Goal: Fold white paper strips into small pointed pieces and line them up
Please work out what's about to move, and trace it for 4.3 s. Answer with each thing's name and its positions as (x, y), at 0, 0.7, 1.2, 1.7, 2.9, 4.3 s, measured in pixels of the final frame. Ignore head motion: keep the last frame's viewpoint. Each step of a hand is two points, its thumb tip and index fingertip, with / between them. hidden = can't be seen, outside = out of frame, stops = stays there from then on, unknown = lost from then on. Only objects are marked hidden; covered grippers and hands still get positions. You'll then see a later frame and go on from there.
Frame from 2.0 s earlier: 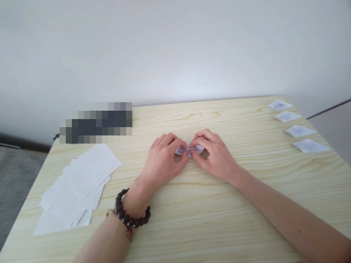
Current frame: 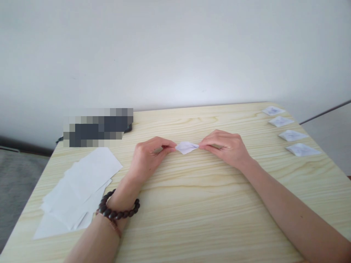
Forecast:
pointed folded white paper piece: (187, 148) (191, 148) (195, 149) (227, 162) (337, 167) (317, 171)
left hand: (175, 147)/(176, 148) (180, 150)/(177, 149) (179, 150)/(180, 151) (187, 154)/(187, 156) (205, 169)/(207, 152) (109, 166)/(112, 168)
right hand: (202, 146)/(199, 149) (203, 141)/(201, 141) (205, 140)/(204, 139) (237, 156)/(234, 154) (303, 168)/(305, 162) (190, 152)/(186, 152)

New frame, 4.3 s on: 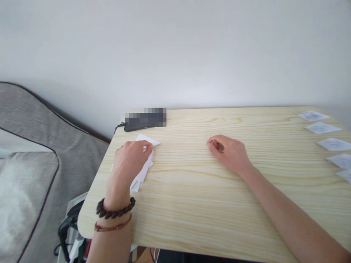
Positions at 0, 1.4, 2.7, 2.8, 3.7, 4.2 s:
rectangular white paper sheet: (140, 148) (202, 144) (209, 149) (208, 149) (204, 146) (205, 149)
left hand: (150, 146)/(150, 148) (194, 145)/(190, 132) (190, 131)/(200, 145) (195, 136)/(201, 143) (198, 144)/(196, 139) (200, 144)/(199, 140)
right hand: (212, 145)/(209, 145) (209, 143)/(209, 135) (220, 146)/(209, 143) (220, 146)/(209, 145) (216, 144)/(211, 141) (213, 145)/(211, 142)

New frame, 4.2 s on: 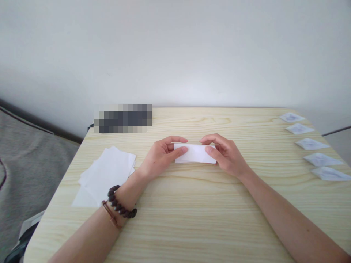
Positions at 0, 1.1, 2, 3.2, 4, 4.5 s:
rectangular white paper sheet: (195, 153) (194, 154) (193, 154) (198, 160) (190, 152) (188, 153)
left hand: (190, 148)/(188, 143) (189, 147)/(188, 146) (189, 148)/(187, 146) (194, 156)/(194, 154) (185, 144)/(183, 143) (185, 145)/(182, 144)
right hand: (204, 148)/(201, 145) (202, 149)/(201, 148) (202, 149)/(201, 148) (198, 156)/(199, 157) (205, 149)/(208, 152) (205, 148)/(207, 152)

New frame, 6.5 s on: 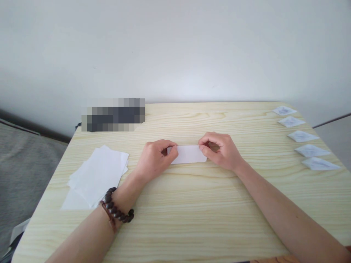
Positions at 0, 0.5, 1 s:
rectangular white paper sheet: (188, 154) (196, 154) (185, 149)
right hand: (201, 148)/(202, 152) (208, 142)/(209, 147) (193, 146)/(197, 144)

